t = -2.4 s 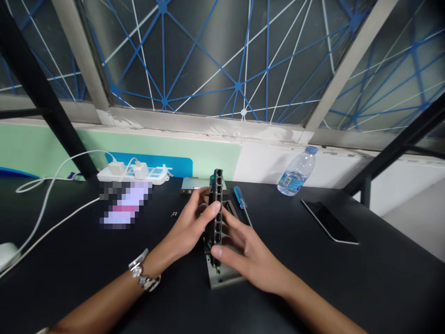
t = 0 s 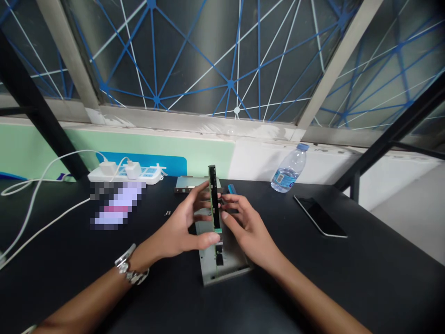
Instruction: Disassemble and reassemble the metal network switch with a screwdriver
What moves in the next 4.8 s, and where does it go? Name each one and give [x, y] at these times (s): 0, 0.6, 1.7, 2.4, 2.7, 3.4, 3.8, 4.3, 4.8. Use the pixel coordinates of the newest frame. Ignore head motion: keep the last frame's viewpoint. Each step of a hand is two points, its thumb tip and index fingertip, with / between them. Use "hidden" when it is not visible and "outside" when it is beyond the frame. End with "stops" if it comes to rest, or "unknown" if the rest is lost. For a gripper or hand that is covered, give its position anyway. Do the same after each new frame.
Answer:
green circuit board: [216, 218] [226, 240] [214, 213] [219, 206] [218, 197] [217, 219] [208, 221] [211, 208] [215, 217]
left hand: [218, 236]/[215, 185] [216, 245]/[229, 197] [200, 197]/[204, 189] [202, 194]/[203, 197] [197, 196]/[196, 198] [206, 201]/[206, 186] [210, 201]/[215, 195] [198, 195]/[199, 180] [206, 202]/[210, 186]
right hand: [223, 213]/[222, 201] [221, 218]/[229, 236] [222, 215]/[225, 223] [225, 213]/[236, 224] [234, 205]/[237, 214] [229, 231]/[225, 203] [206, 292]/[213, 201] [226, 236]/[223, 193] [216, 231]/[221, 204]

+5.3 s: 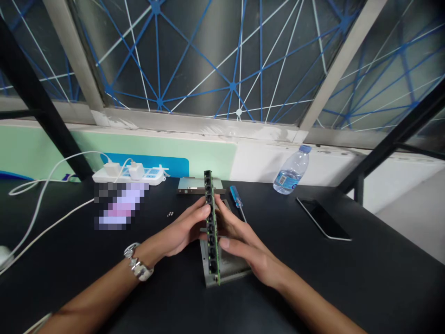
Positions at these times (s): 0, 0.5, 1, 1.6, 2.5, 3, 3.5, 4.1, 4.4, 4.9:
green circuit board: [212, 226] [215, 224] [213, 221] [219, 228] [208, 219] [205, 225] [195, 229] [215, 227] [215, 236] [216, 242]
left hand: [208, 204]/[221, 198] [211, 206]/[219, 196] [200, 200]/[211, 194] [213, 225]/[218, 196] [201, 208]/[208, 186] [205, 191]/[223, 209] unknown
right hand: [220, 243]/[216, 196] [214, 258]/[216, 197] [223, 243]/[212, 205] [218, 225]/[211, 209] [223, 217]/[222, 197] [204, 296]/[216, 197] [197, 305]/[205, 206] [230, 217]/[228, 200] [227, 222]/[227, 203] [229, 227]/[226, 208]

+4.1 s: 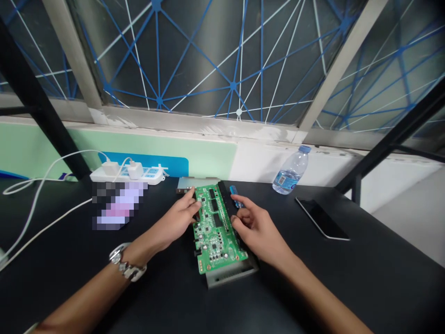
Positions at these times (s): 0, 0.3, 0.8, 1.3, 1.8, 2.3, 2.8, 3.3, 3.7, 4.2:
green circuit board: [216, 227] [216, 236] [217, 242] [218, 243] [222, 240] [213, 240] [214, 241] [216, 239] [203, 235] [204, 235]
gray metal switch tray: [229, 270] [229, 270] [229, 270] [225, 243] [224, 241] [216, 240] [215, 240] [218, 239] [204, 235] [205, 235]
left hand: [202, 201]/[198, 187] [204, 210]/[202, 199] [202, 214]/[203, 207] [199, 212]/[203, 206] [196, 210]/[201, 205] [196, 203]/[203, 202] [195, 202]/[203, 204] [194, 202]/[202, 203] [188, 199]/[195, 200] [188, 198]/[194, 200]
right hand: [231, 217]/[229, 199] [228, 222]/[227, 203] [230, 227]/[227, 207] [232, 233]/[223, 220] [239, 238]/[235, 214] [218, 232]/[227, 226] [217, 233]/[222, 238] [235, 240]/[231, 216] [223, 245]/[220, 214] [224, 247]/[221, 214]

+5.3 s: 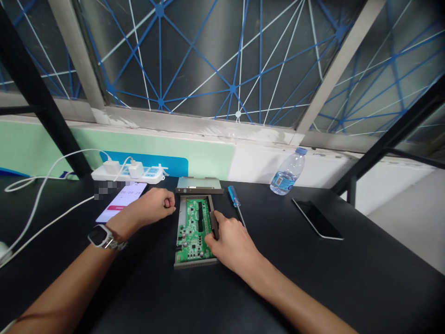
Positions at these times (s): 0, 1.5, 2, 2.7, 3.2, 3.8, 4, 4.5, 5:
green circuit board: [195, 230] [197, 232] [197, 232] [197, 232] [197, 232] [197, 232] [197, 232] [201, 239] [200, 238]
gray metal switch tray: [197, 230] [199, 231] [199, 231] [199, 231] [199, 231] [199, 231] [199, 231] [203, 238] [201, 238]
blue-handled screwdriver: [238, 208] [237, 202] [258, 197] [258, 198] [256, 196] [259, 195] [257, 196] [250, 190] [184, 157]
small silver screw: hidden hidden [200, 198] [203, 198] [203, 196] [205, 196] [206, 201] [207, 206] hidden
left hand: [173, 209]/[171, 211] [202, 198]/[202, 201] [201, 196]/[201, 200] [201, 196]/[203, 200] [201, 196]/[202, 197] [200, 192]/[203, 195] [195, 192]/[200, 191] [193, 200]/[200, 200] [192, 195]/[194, 190]
right hand: [215, 235]/[214, 229] [236, 200]/[241, 207] [248, 196]/[249, 197] [248, 196]/[248, 198] [246, 195]/[238, 193] [247, 194]/[240, 195] [245, 194]/[239, 197] [238, 192]/[233, 197] [187, 170]/[190, 179]

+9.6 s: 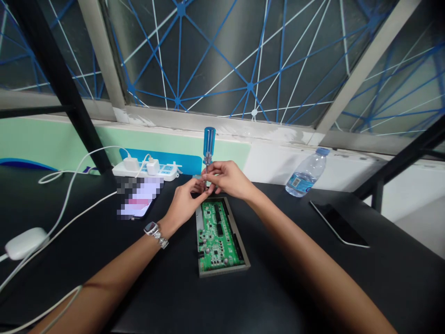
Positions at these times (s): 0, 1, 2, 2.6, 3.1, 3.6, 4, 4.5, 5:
right hand: [202, 178]/[204, 177] [204, 177]/[199, 175] [199, 178]/[203, 174] [203, 178]/[199, 178] [202, 176]/[206, 180] [204, 177]/[203, 177] [204, 174]/[207, 174] [206, 165]/[204, 161] [204, 168]/[208, 164]

